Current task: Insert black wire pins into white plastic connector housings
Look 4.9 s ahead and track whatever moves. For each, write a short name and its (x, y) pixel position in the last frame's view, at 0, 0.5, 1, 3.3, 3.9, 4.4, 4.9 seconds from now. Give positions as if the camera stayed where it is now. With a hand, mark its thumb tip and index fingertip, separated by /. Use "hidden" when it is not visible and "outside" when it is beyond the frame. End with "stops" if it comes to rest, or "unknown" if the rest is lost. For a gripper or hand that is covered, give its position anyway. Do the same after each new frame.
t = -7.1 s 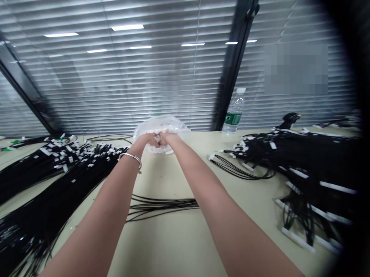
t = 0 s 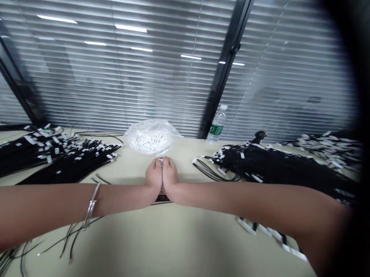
handful of white plastic connector housings: (161, 162) (161, 176) (159, 179) stops
black wire harness with white connector: (155, 202) (155, 202) (155, 202) hidden (161, 237) (204, 235) (220, 206)
right hand: (164, 156)/(160, 160) (166, 153)/(162, 157) (172, 157)/(165, 159) unknown

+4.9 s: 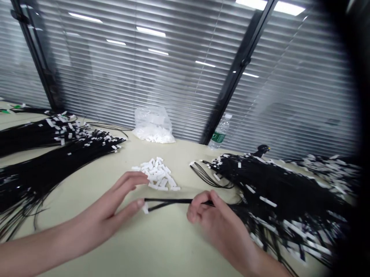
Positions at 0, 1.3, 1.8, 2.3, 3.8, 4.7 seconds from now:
black wire harness with white connector: (205, 202) (184, 225) (187, 221) (164, 214) (201, 242) (201, 244)
left hand: (142, 202)/(152, 184) (134, 200)/(131, 199) (136, 203)/(136, 199) (133, 207)/(138, 203) (135, 238)/(142, 217) (137, 221)/(143, 207)
right hand: (208, 191)/(194, 210) (259, 185)/(255, 187) unknown

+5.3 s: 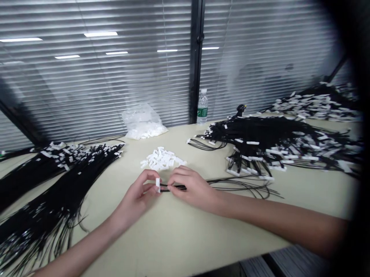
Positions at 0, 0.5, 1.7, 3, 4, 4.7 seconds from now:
black wire harness with white connector: (214, 185) (215, 186) (190, 198) (208, 195) (211, 196) (212, 188)
right hand: (172, 186)/(170, 190) (173, 187)/(171, 190) (170, 191)/(168, 194) (170, 187)/(162, 187) unknown

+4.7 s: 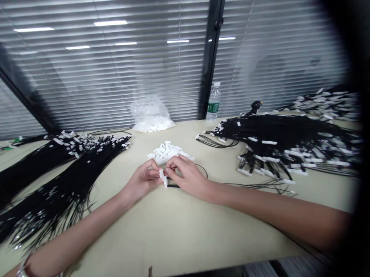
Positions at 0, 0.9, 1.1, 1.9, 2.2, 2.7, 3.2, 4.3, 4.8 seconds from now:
black wire harness with white connector: (223, 186) (225, 185) (226, 185) (218, 192) (224, 199) (216, 195) (217, 190) (216, 197) (216, 199)
left hand: (166, 179)/(159, 173) (166, 179)/(159, 179) (165, 179)/(159, 179) (165, 175)/(158, 173) (163, 178)/(158, 175) (163, 179)/(162, 178) (161, 177)/(159, 176) (165, 174)/(164, 165) (165, 174)/(164, 165)
right hand: (169, 169)/(169, 170) (168, 171)/(167, 175) (167, 173)/(167, 176) (179, 151)/(174, 152) (169, 181)/(172, 179) (173, 175)/(164, 178) (222, 93)/(210, 89) (183, 160)/(185, 162) (183, 160)/(185, 163)

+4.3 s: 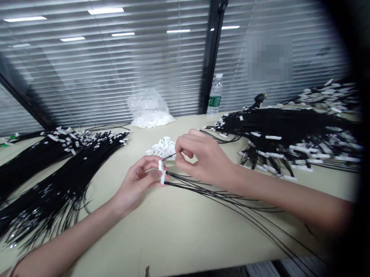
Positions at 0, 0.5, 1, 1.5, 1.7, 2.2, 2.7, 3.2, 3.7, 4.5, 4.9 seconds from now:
black wire harness with white connector: (217, 196) (217, 199) (217, 200) (216, 204) (217, 204) (217, 202) (218, 198) (219, 199) (219, 200) (217, 205) (212, 213)
right hand: (181, 157)/(183, 159) (182, 157)/(184, 160) (174, 163)/(178, 161) (171, 169)/(173, 166) (173, 167)/(173, 168) (171, 166)/(174, 164) (187, 147)/(188, 147) (197, 140)/(192, 144) (190, 140)/(182, 138) (167, 136)/(159, 133) (150, 150)/(144, 150)

